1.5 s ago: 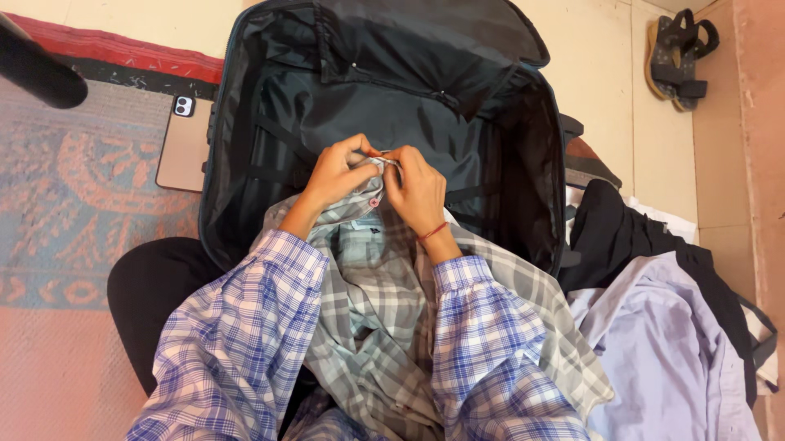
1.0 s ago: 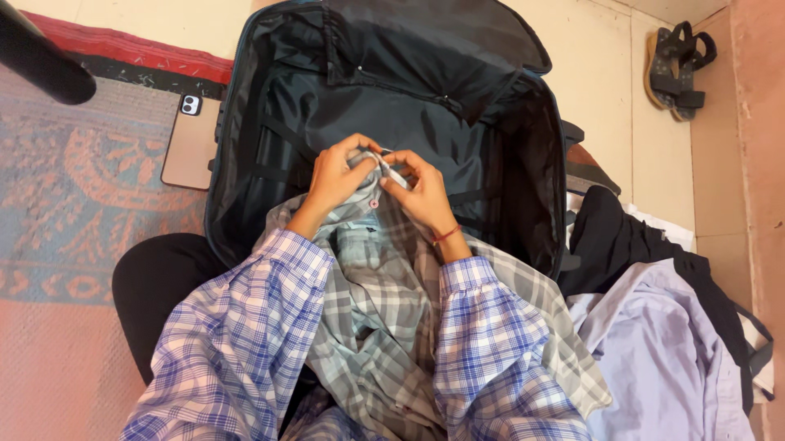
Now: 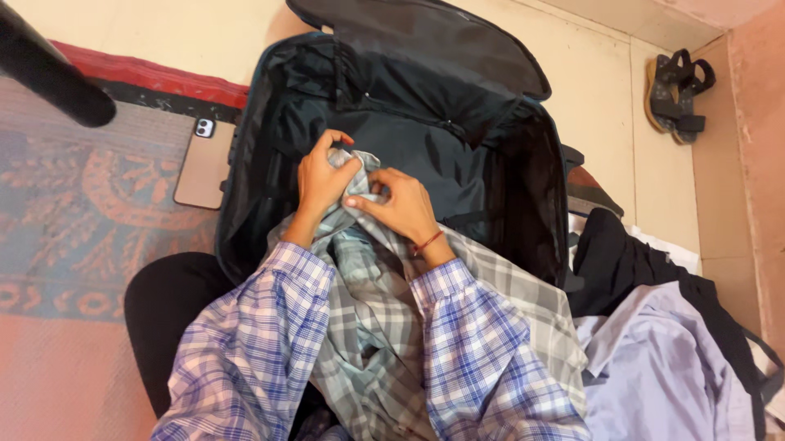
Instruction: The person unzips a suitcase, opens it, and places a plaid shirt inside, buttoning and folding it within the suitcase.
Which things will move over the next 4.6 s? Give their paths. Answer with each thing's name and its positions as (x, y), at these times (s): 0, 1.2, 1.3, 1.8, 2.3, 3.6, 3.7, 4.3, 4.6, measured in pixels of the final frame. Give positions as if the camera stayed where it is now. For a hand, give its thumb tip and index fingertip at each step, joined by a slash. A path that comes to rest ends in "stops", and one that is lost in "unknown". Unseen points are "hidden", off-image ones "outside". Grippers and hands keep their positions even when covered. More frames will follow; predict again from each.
grey plaid shirt: (378, 300) (380, 305) (385, 299) (386, 303) (390, 303) (395, 306) stops
left hand: (356, 158)/(345, 142) (377, 175)/(368, 169) (394, 161)/(384, 151) (374, 171)/(377, 175) (378, 171)/(381, 182) (379, 165)/(383, 179) (376, 166)/(383, 179) (382, 168)/(388, 180) (377, 160)/(384, 170)
right hand: (350, 201)/(369, 184) (388, 176)/(398, 174) (392, 168)/(397, 169) (387, 173)/(391, 165) (384, 183)/(388, 173) (386, 189)/(387, 177) (386, 189)/(387, 177) (395, 185)/(389, 176) (385, 186)/(388, 180)

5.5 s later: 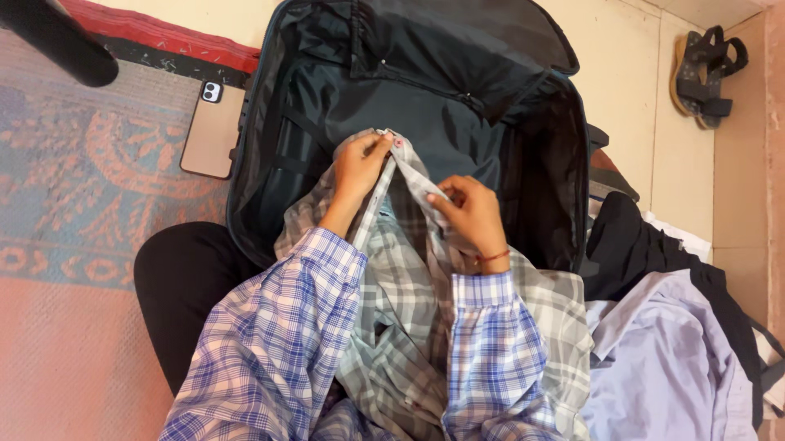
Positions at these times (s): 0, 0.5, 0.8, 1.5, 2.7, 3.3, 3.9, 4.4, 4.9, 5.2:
grey plaid shirt: (405, 294) (409, 282) (447, 238) (415, 285) stops
left hand: (390, 134)/(392, 146) (368, 163)/(371, 156) (416, 47)/(408, 31) (422, 163)/(415, 160) (405, 155)/(409, 156) (409, 152)/(397, 145) (413, 147)/(400, 109) (406, 152)/(377, 103) (411, 151)/(387, 113) (425, 177)/(415, 158)
right hand: (428, 196)/(438, 191) (472, 161)/(472, 156) (527, 48)/(534, 51) (430, 164)/(426, 156) (419, 162)/(416, 157) (408, 169)/(417, 158) (416, 165)/(420, 156) (417, 162)/(417, 156) (425, 156)/(424, 156) (460, 144)/(455, 144)

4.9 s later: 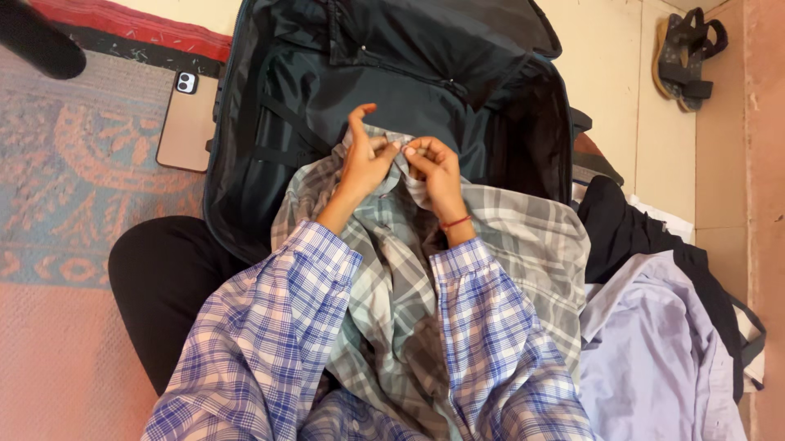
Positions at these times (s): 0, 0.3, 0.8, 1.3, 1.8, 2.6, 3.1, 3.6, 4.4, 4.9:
grey plaid shirt: (402, 277) (403, 277) (408, 279) (435, 251) (417, 265) (409, 276) (404, 282) stops
left hand: (395, 143)/(370, 105) (410, 170)/(399, 150) (378, 130)/(385, 141) (354, 104)/(363, 113) (380, 123)/(385, 132) (387, 138)/(374, 144) (392, 147)/(384, 149) (394, 154)/(396, 151) stops
right hand: (409, 148)/(408, 148) (445, 135)/(439, 136) (441, 180)/(437, 183) (486, 81)/(510, 62) (431, 140)/(447, 137) (413, 183)/(413, 181) (397, 159)/(397, 159) (405, 158)/(400, 150) stops

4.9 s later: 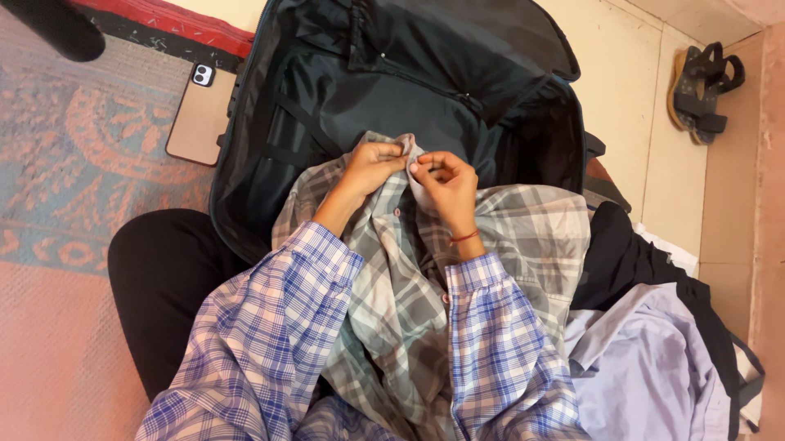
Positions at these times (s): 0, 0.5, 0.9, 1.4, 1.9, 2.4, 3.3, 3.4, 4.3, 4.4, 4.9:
grey plaid shirt: (407, 289) (405, 287) (407, 289) (407, 288) (408, 288) (411, 290) (414, 285) (414, 284) (416, 255) (413, 255) (407, 260)
left hand: (407, 160)/(411, 157) (409, 150)/(411, 157) (406, 144)/(391, 136) (406, 148)/(384, 111) (406, 148)/(398, 125) (405, 151)/(391, 141) (431, 159)/(413, 163) (422, 147)/(409, 152) (391, 137)/(387, 91) (388, 135)/(384, 90) (407, 145)/(386, 94)
right hand: (414, 167)/(418, 159) (406, 164)/(417, 158) (405, 163)/(416, 157) (406, 166)/(417, 159) (409, 163)/(415, 165) (410, 161)/(417, 165) (439, 151)/(431, 152) (434, 153)/(426, 155) (459, 112)/(465, 114) (446, 128)/(450, 124) (407, 147)/(412, 141)

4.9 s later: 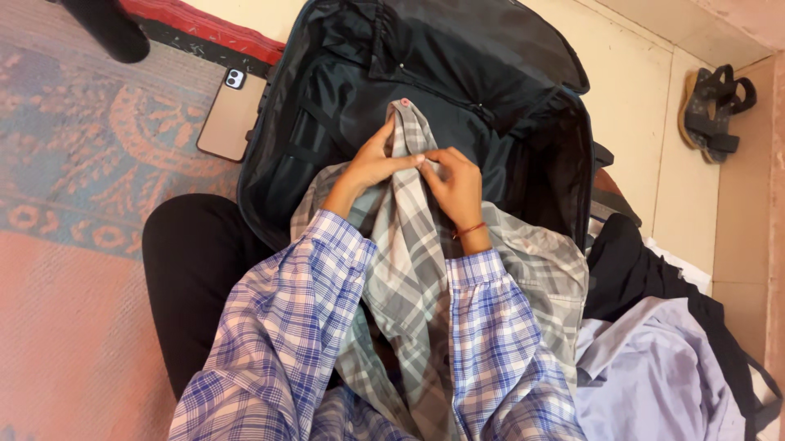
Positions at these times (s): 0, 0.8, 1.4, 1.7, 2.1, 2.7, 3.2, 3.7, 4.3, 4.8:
left hand: (420, 159)/(401, 110) (425, 165)/(405, 108) (422, 165)/(404, 111) (423, 165)/(401, 111) (424, 167)/(398, 102) (426, 164)/(404, 105) (424, 164)/(430, 144) (436, 166)/(426, 158) (435, 164)/(430, 152) (425, 161)/(419, 156)
right hand: (420, 160)/(425, 154) (430, 158)/(434, 156) (428, 163)/(431, 158) (429, 166)/(432, 159) (427, 169)/(435, 160) (435, 164)/(430, 159) (425, 170)/(431, 157) (442, 162)/(440, 156) (442, 160)/(443, 154) (435, 163)/(438, 158)

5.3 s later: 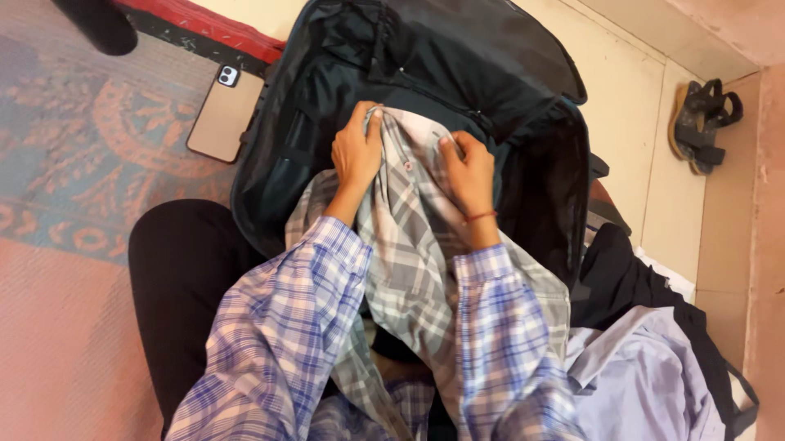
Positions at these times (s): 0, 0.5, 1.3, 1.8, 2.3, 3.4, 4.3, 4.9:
left hand: (379, 112)/(376, 110) (396, 177)/(380, 107) (421, 171)/(381, 102) (415, 167)/(382, 105) (414, 164)/(383, 112) (412, 155)/(393, 125) (415, 155)/(377, 99) (412, 155)/(397, 114)
right hand: (439, 146)/(443, 150) (461, 148)/(463, 150) (423, 169)/(422, 166) (422, 170)/(425, 160) (419, 172)/(424, 152) (418, 174)/(420, 165) (423, 170)/(424, 160) (430, 166)/(427, 161)

